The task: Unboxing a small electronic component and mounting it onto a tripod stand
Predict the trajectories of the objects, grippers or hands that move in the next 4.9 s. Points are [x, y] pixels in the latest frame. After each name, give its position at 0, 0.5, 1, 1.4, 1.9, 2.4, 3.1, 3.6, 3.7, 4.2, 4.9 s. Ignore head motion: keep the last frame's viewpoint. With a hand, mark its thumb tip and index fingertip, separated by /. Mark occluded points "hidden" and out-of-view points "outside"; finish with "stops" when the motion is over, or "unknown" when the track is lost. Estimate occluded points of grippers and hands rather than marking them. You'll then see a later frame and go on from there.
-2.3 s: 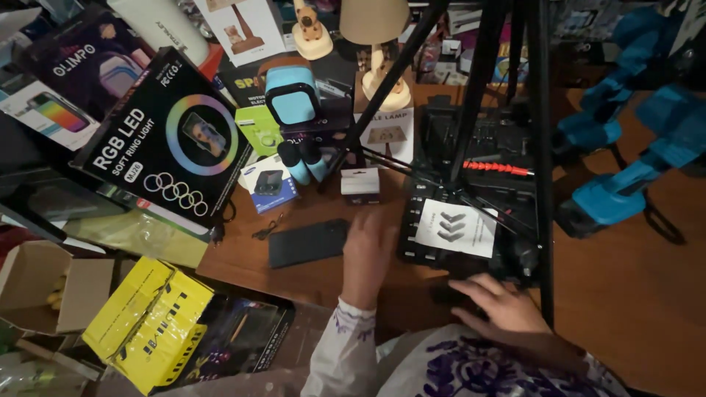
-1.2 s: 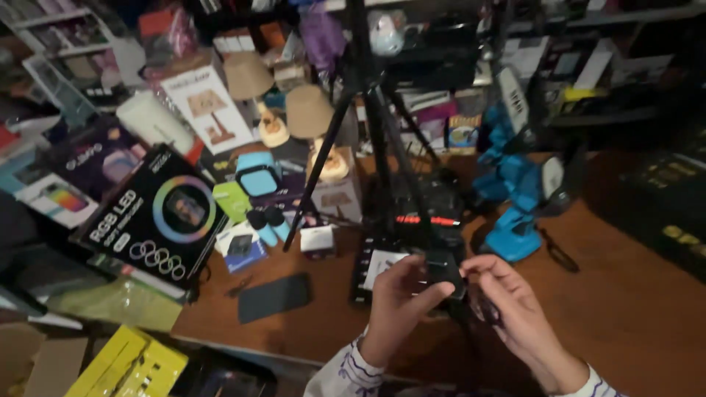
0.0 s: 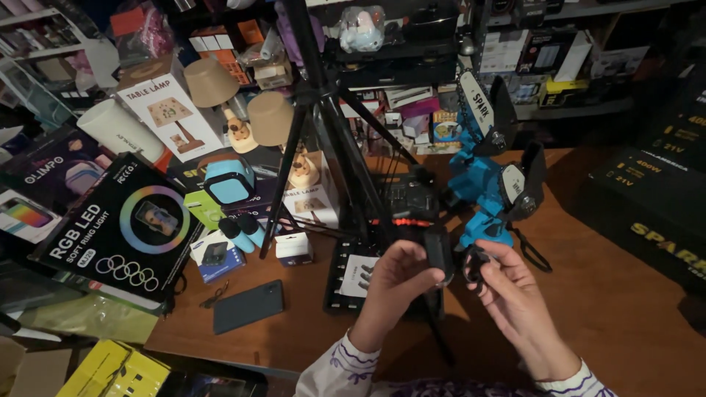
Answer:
small black bike light with orange button: [438, 256] [436, 265] [436, 270] [437, 264] [429, 257] [442, 263] [443, 262] [443, 252] [438, 255] [422, 263] [397, 266]
black rubber strap mount: [474, 266] [474, 281] [472, 279] [467, 273] [469, 261] [481, 258] [482, 257] [475, 254] [469, 259] [465, 261] [452, 263]
left hand: [439, 274]/[423, 262] [442, 289]/[423, 276] [440, 297]/[421, 284] [436, 288]/[420, 277] [424, 268]/[421, 231] [437, 263]/[439, 233] [425, 248]/[454, 244] [432, 267]/[451, 284] [441, 271]/[431, 249] [421, 263]/[427, 251] [420, 270]/[418, 256]
right hand: [484, 267]/[478, 245] [466, 276]/[453, 263] [448, 280]/[449, 274] [451, 275]/[450, 268] [450, 267]/[450, 239] [458, 266]/[453, 238] [459, 263]/[449, 235] [463, 253]/[451, 242] [459, 255]/[447, 249] [470, 252]/[454, 245] [459, 267]/[453, 248]

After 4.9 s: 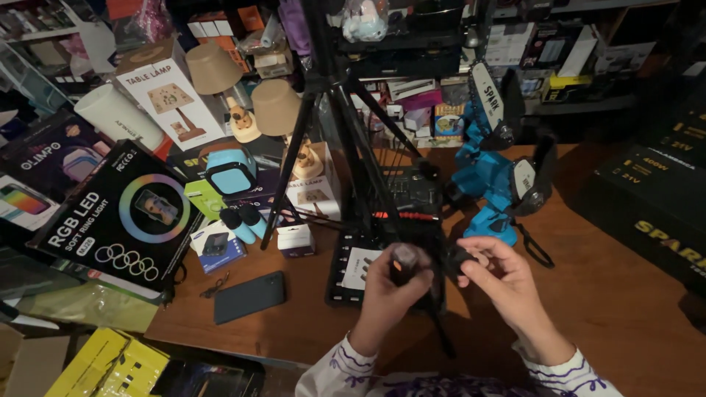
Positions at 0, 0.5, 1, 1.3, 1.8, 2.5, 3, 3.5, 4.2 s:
small black bike light with orange button: [404, 264] [414, 266] [418, 270] [421, 278] [440, 306] [407, 243] [430, 248] [405, 282] [399, 239]
black rubber strap mount: [459, 261] [451, 269] [456, 275] [455, 272] [449, 270] [463, 260] [472, 269] [481, 279] [434, 260]
left hand: [428, 268]/[426, 254] [442, 273]/[443, 259] [444, 283]/[442, 274] [439, 285]/[436, 274] [449, 293]/[440, 284] [413, 257]/[407, 234] [422, 266]/[414, 243] [393, 251]/[411, 255] [391, 245]/[380, 227]
right hand: [466, 265]/[460, 246] [463, 264]/[450, 259] [458, 273]/[443, 262] [456, 271]/[445, 263] [461, 265]/[452, 268] [456, 272]/[464, 245] [447, 275]/[445, 270] [460, 289]/[466, 248] [411, 264]/[419, 257]

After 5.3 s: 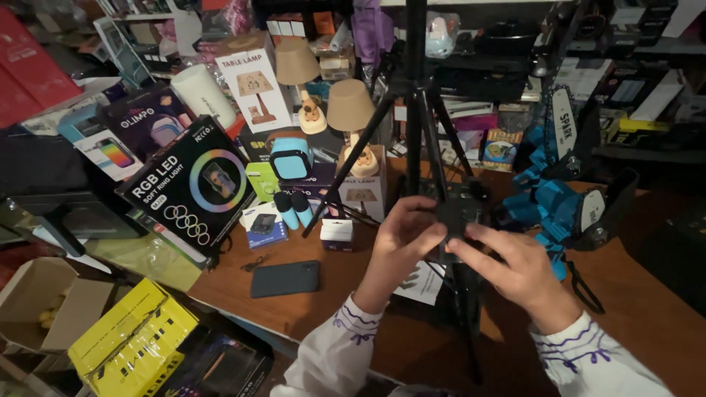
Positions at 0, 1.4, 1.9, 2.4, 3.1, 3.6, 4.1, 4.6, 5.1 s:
small black bike light with orange button: [450, 224] [385, 64] [410, 79] [414, 77] [452, 221] [452, 227] [455, 226] [460, 233] [463, 242]
black rubber strap mount: [474, 243] [497, 62] [457, 46] [474, 38] [533, 213] [524, 227] [519, 261] [515, 276] [531, 277]
left hand: [441, 228]/[434, 205] [380, 75]/[383, 44] [411, 87]/[417, 62] [416, 85]/[418, 57] [453, 237]/[440, 213] [448, 229]/[441, 201] [457, 230]/[449, 214] [457, 235]/[449, 221] [460, 241]/[451, 230]
right hand: [469, 252]/[454, 243] [486, 76]/[498, 42] [458, 48]/[459, 31] [484, 16]/outside [534, 227]/[569, 214] [531, 247]/[539, 226] [480, 256]/[483, 237] [530, 270]/[518, 226] [549, 237]/[511, 234]

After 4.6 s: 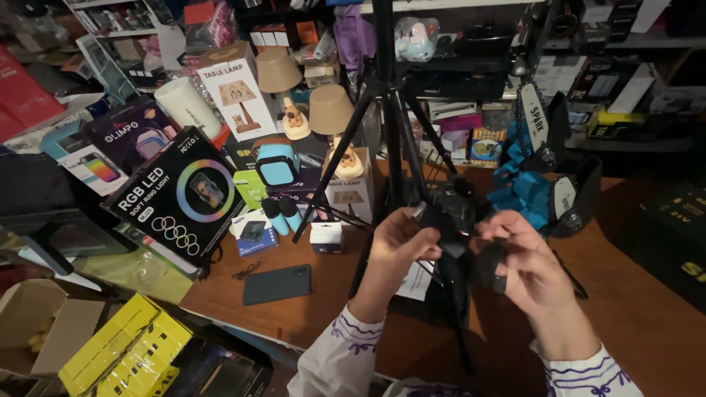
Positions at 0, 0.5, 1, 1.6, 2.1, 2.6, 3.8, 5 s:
small black bike light with orange button: [440, 229] [442, 237] [442, 245] [449, 264] [430, 261] [441, 265] [421, 299] [420, 269]
black rubber strap mount: [491, 266] [503, 265] [518, 255] [483, 246] [467, 258] [466, 272] [442, 273] [443, 271]
left hand: [436, 231]/[430, 218] [438, 236]/[431, 227] [441, 241]/[431, 235] [449, 264]/[443, 242] [457, 268]/[439, 258] [453, 277]/[444, 241] [433, 316]/[440, 281] [431, 296]/[426, 262]
right hand: [504, 259]/[491, 220] [516, 228]/[485, 227] [503, 234]/[493, 248] [484, 254]/[466, 246] [466, 267]/[462, 246] [463, 279]/[457, 252] [449, 291]/[442, 270] [445, 260]/[440, 251]

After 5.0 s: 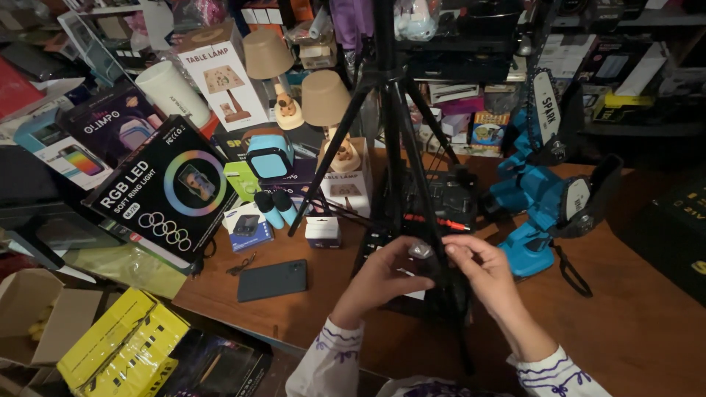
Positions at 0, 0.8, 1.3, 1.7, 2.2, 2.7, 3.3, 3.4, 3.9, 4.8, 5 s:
small black bike light with orange button: [421, 258] [427, 253] [424, 250] [423, 250] [427, 252] [429, 257] [433, 256] [436, 258] stops
left hand: [432, 285]/[428, 250] [439, 277]/[426, 240] [434, 257]/[424, 248] [433, 258]/[423, 250] [434, 261]/[427, 252] [423, 273]/[419, 251] [438, 287]/[415, 260] [432, 283]/[418, 262] stops
right hand: [447, 248]/[441, 239] [447, 267]/[449, 260] [450, 264]/[449, 260] [456, 258]/[456, 263] [461, 255]/[460, 257] [457, 259]/[456, 261] [458, 261]/[458, 263] [461, 260]/[461, 263] [463, 255]/[460, 256] stops

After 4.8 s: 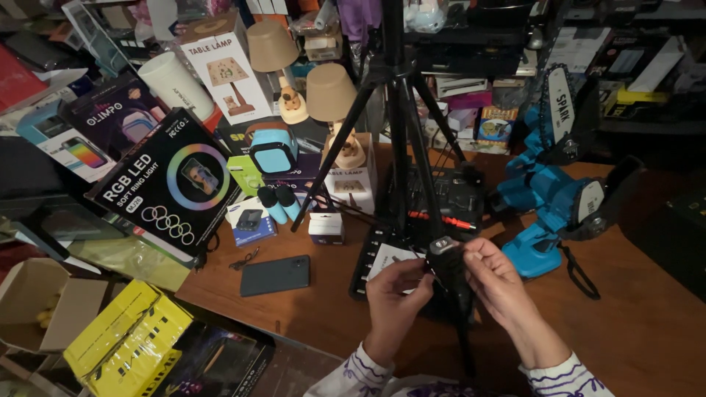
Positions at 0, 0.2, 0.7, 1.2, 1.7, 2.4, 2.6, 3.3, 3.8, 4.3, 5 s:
small black bike light with orange button: [447, 258] [447, 258] [453, 259] [459, 253] [469, 249] [471, 250] [470, 253] [464, 254] [454, 262] [442, 260] [440, 259]
black rubber strap mount: hidden hidden [435, 266] [440, 262] [443, 264] [450, 262] [449, 264] [447, 264] [456, 259] stops
left hand: [431, 277]/[424, 264] [435, 280]/[424, 264] [438, 282]/[428, 260] [442, 288]/[430, 266] [422, 290]/[411, 275] [466, 288]/[435, 260] [469, 289]/[439, 260] [471, 287]/[444, 256] [460, 288]/[432, 243] [461, 274]/[445, 245] [457, 275]/[442, 248]
right hand: [467, 254]/[467, 254] [468, 254]/[466, 255] [467, 253]/[459, 246] [459, 256]/[449, 240] [463, 244]/[445, 241] [469, 248]/[461, 243] [475, 246]/[465, 238] [480, 241]/[470, 242] [478, 249]/[472, 248] [475, 256]/[470, 256] [468, 252]/[465, 257]

